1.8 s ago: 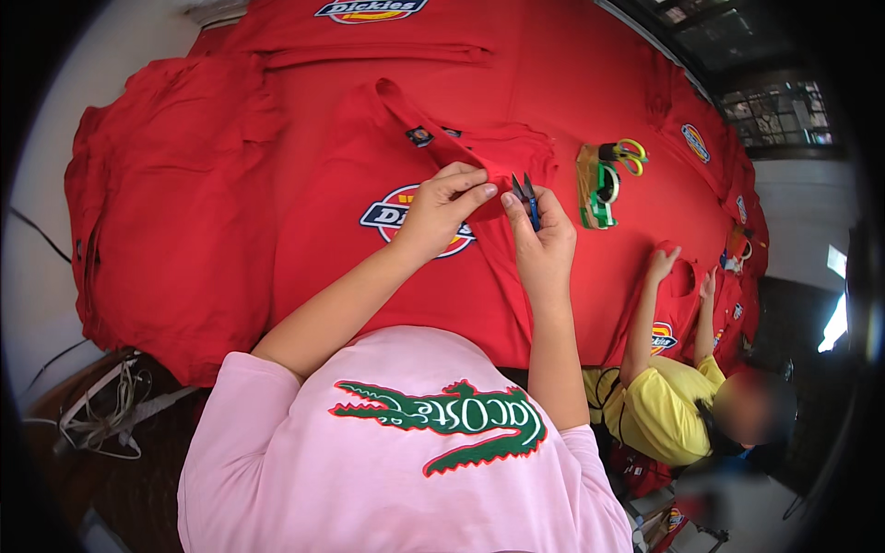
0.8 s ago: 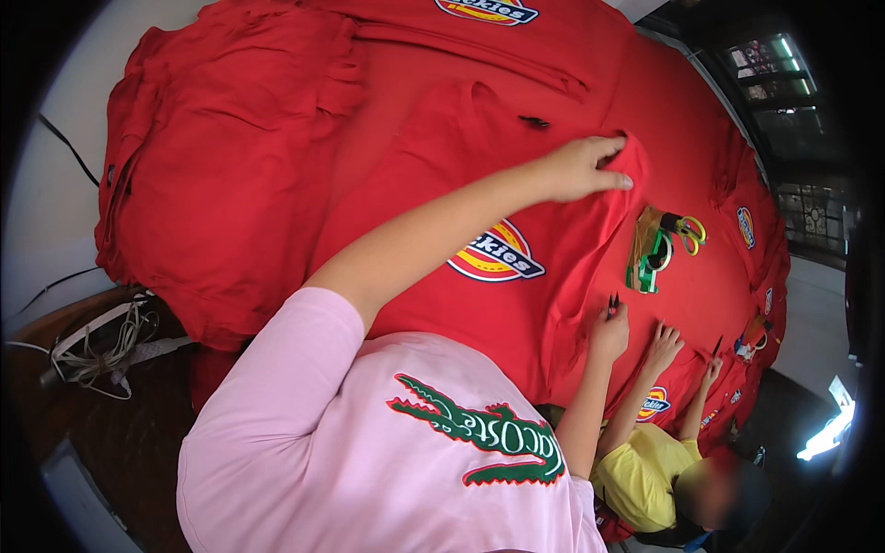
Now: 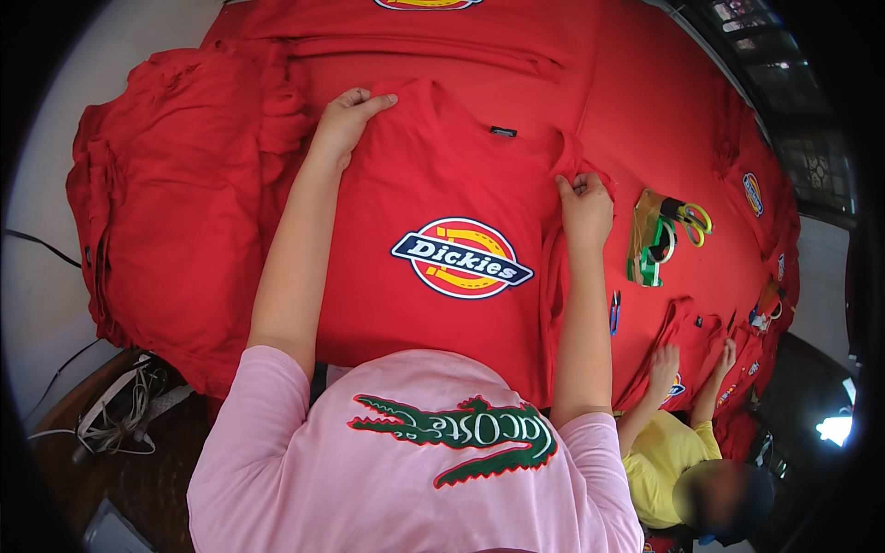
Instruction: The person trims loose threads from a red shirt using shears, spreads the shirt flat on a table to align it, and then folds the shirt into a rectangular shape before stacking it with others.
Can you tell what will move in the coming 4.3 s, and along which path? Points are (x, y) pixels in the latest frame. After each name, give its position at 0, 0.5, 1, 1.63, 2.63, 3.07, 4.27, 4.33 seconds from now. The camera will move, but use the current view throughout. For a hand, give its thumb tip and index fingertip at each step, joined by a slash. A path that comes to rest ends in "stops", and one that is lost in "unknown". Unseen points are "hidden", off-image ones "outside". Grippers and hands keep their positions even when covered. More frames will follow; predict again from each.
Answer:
red Dickies tank top: (449, 270) (460, 271) (463, 259) (470, 367) (464, 386) (469, 374) (491, 375) (489, 374)
left hand: (394, 96)/(377, 105) (399, 93)/(456, 116) (381, 13)/(412, 40) (179, 1)/outside (524, 512)/(555, 406) (532, 496)/(563, 400) (499, 331)/(520, 306) (500, 330)/(520, 309)
right hand: (562, 180)/(577, 187) (644, 176)/(615, 173) (673, 153)/(656, 146) (798, 262)/(786, 277) (540, 426)/(517, 370) (554, 414)/(520, 351) (615, 308)/(620, 303) (615, 306)/(616, 300)

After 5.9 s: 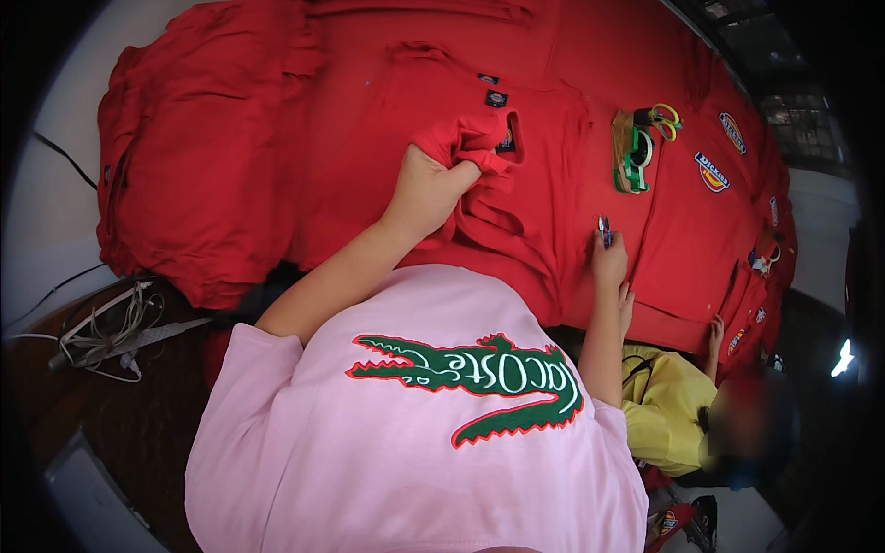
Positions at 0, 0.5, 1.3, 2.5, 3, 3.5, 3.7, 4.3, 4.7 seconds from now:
red Dickies tank top: (487, 221) (463, 175) (423, 203) (456, 180) (449, 189) stops
blue thread snips: (606, 234) (587, 249) stops
left hand: (480, 160)/(492, 143) (491, 193)/(517, 165) (367, 68)/(361, 74) outside (384, 10)/(390, 19) (344, 75)/(346, 80) (329, 150)/(328, 147) (331, 135)/(325, 147) (320, 149)/(309, 134)
right hand: (599, 231)/(610, 235) (457, 243)/(470, 191) (548, 191)/(542, 181) (642, 96)/(639, 86) (596, 83)/(600, 79) (587, 174)/(592, 164) (563, 220)/(571, 210) (556, 198)/(560, 201) (578, 206)/(593, 213)

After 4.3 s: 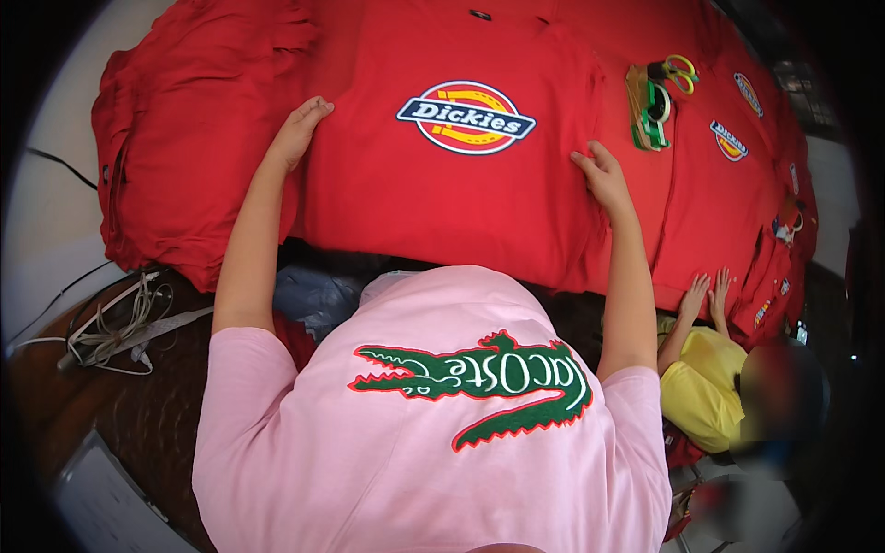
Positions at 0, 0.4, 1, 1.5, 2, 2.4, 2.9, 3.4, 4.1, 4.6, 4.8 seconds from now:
red Dickies tank top: (459, 159) (458, 158) (455, 167) (462, 124) (453, 120) (453, 120) (455, 78) (455, 78) (456, 170) (469, 166) (493, 196)
blue thread snips: (610, 209) (610, 209) (610, 209) (610, 209) (610, 209) (610, 209) hidden hidden (608, 191) (612, 201) (610, 206)
left hand: (331, 105)/(325, 118) (322, 122)/(309, 108) (294, 129)/(298, 131) outside (389, 171)/(393, 137) (353, 199)/(346, 159) (331, 122)/(328, 123) (339, 110)/(326, 119) (323, 157)/(304, 148) (314, 150)/(304, 145) (275, 101)/(252, 75)
right hand: (574, 155)/(578, 159) (597, 164)/(613, 171) (623, 181)/(626, 175) (700, 63)/(705, 55) (513, 210)/(516, 175) (574, 249)/(569, 212) (605, 183)/(602, 186) (613, 179)/(608, 191) (607, 191)/(607, 189) (600, 199)/(606, 190) (658, 163)/(654, 142)

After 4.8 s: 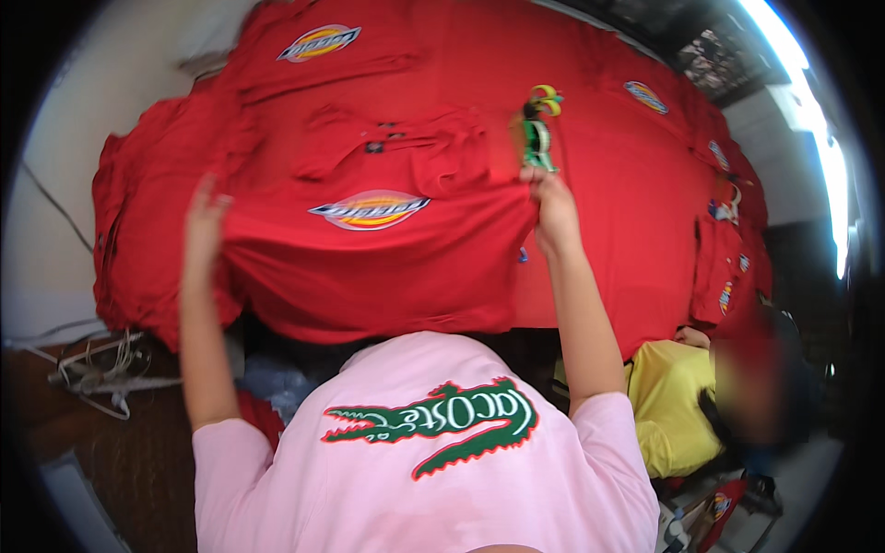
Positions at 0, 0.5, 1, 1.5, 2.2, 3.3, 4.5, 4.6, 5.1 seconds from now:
red Dickies tank top: (371, 249) (384, 292) (400, 131) (334, 173) (277, 6) (350, 59) stops
blue thread snips: (523, 254) (523, 254) (523, 254) (523, 254) (523, 254) (507, 244) (518, 251) (518, 250) (513, 256)
red Dickies tank top: (394, 163) (394, 163) (394, 163) (394, 163) (394, 163) (394, 163) (394, 163) (418, 240) (482, 257)
left hand: (225, 196)/(210, 175) (234, 257)/(239, 256) (163, 191)/(172, 175) (125, 159)/(134, 121) (170, 69)/(178, 58) (332, 230)/(328, 200) (414, 129)/(410, 125) (414, 132)/(409, 129) (440, 218)/(448, 199)
right hand: (533, 189)/(523, 171) (516, 260)/(501, 262) (583, 148)/(563, 126) (616, 49)/(606, 30) outside (513, 263)/(519, 258) (517, 265)/(524, 251) (516, 265)/(524, 252) (509, 261)/(519, 253)

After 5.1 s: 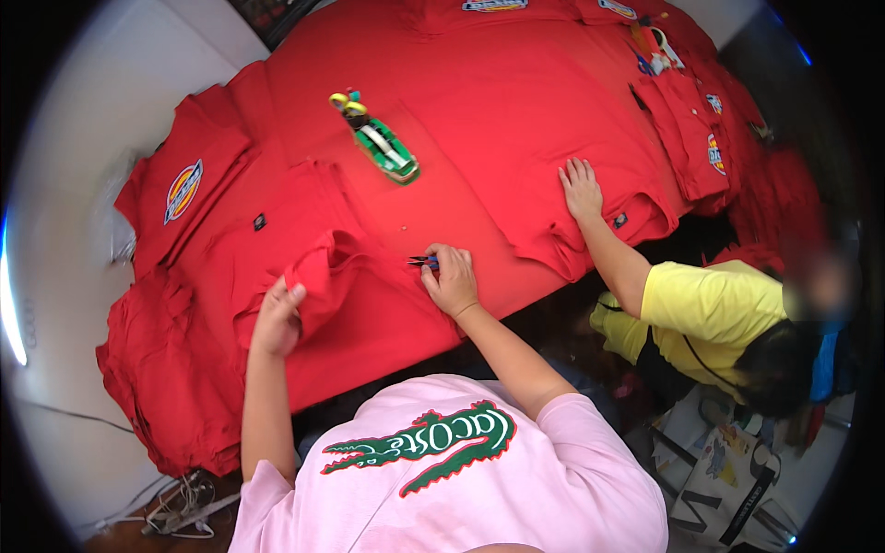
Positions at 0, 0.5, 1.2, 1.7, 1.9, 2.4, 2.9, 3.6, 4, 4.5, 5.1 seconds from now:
blue thread snips: (426, 261) (376, 315) (308, 315) (305, 312) (300, 328) (291, 345) (299, 338) (322, 287) (348, 256) (358, 217) (264, 228)
red Dickies tank top: (332, 311) (329, 330) (340, 337) (333, 337) (336, 337) (336, 337) (336, 343) (360, 318) (339, 318) (325, 309) (348, 315)
left hand: (302, 289)/(310, 263) (338, 358)/(317, 306) (294, 327)/(308, 325) (296, 326)/(299, 310) (306, 326)/(303, 313) (313, 325)/(303, 307) (317, 330)/(306, 311) (300, 307)/(286, 308) (242, 319)/(250, 302) (236, 340)/(233, 307) (301, 362)/(297, 367)
right hand: (428, 268)/(433, 254) (377, 303)/(373, 296) (330, 291)/(336, 295) (331, 287)/(336, 286) (325, 302)/(331, 294) (331, 330)/(338, 318) (340, 317)/(345, 313) (348, 254)/(358, 264) (378, 222)/(375, 223) (377, 195)/(384, 182) (298, 193)/(300, 198)

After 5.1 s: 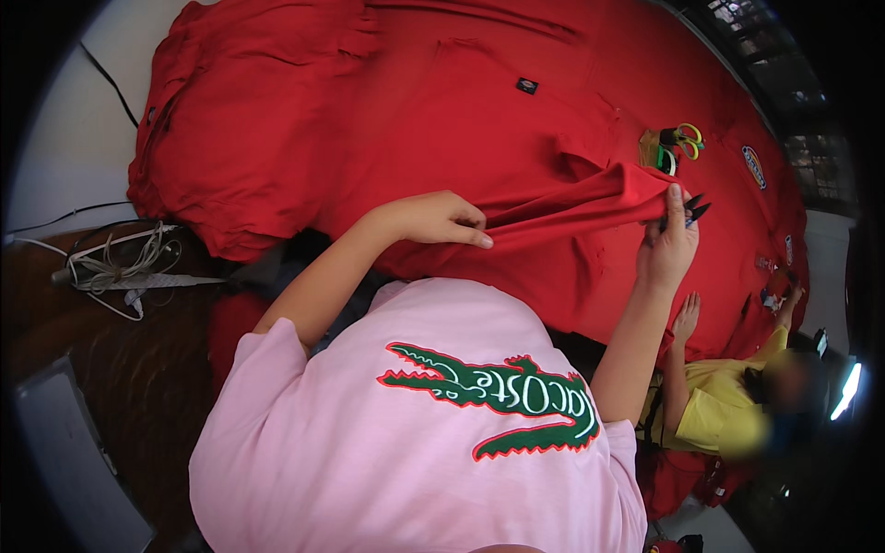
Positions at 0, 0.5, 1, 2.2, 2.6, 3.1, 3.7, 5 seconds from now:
blue thread snips: (690, 213) (717, 237) (641, 225) (550, 260) (547, 257) (660, 274) (608, 271) (590, 307)
red Dickies tank top: (532, 242) (539, 267) (535, 267) (542, 277) (539, 275) (474, 216) (478, 228) (494, 164)
left hand: (479, 245)/(463, 243) (474, 270)/(492, 258) (502, 272)/(489, 254) (517, 235)/(531, 234) (517, 236)/(533, 232) (340, 143)/(352, 139) (356, 173)/(358, 172) (359, 210)/(352, 171)
right hand: (676, 187)/(674, 191) (716, 211)/(712, 226) (615, 209)/(619, 190) (537, 262)/(542, 254) (535, 255)/(534, 253) (673, 255)/(664, 248) (593, 267)/(598, 267) (584, 305)/(590, 281)

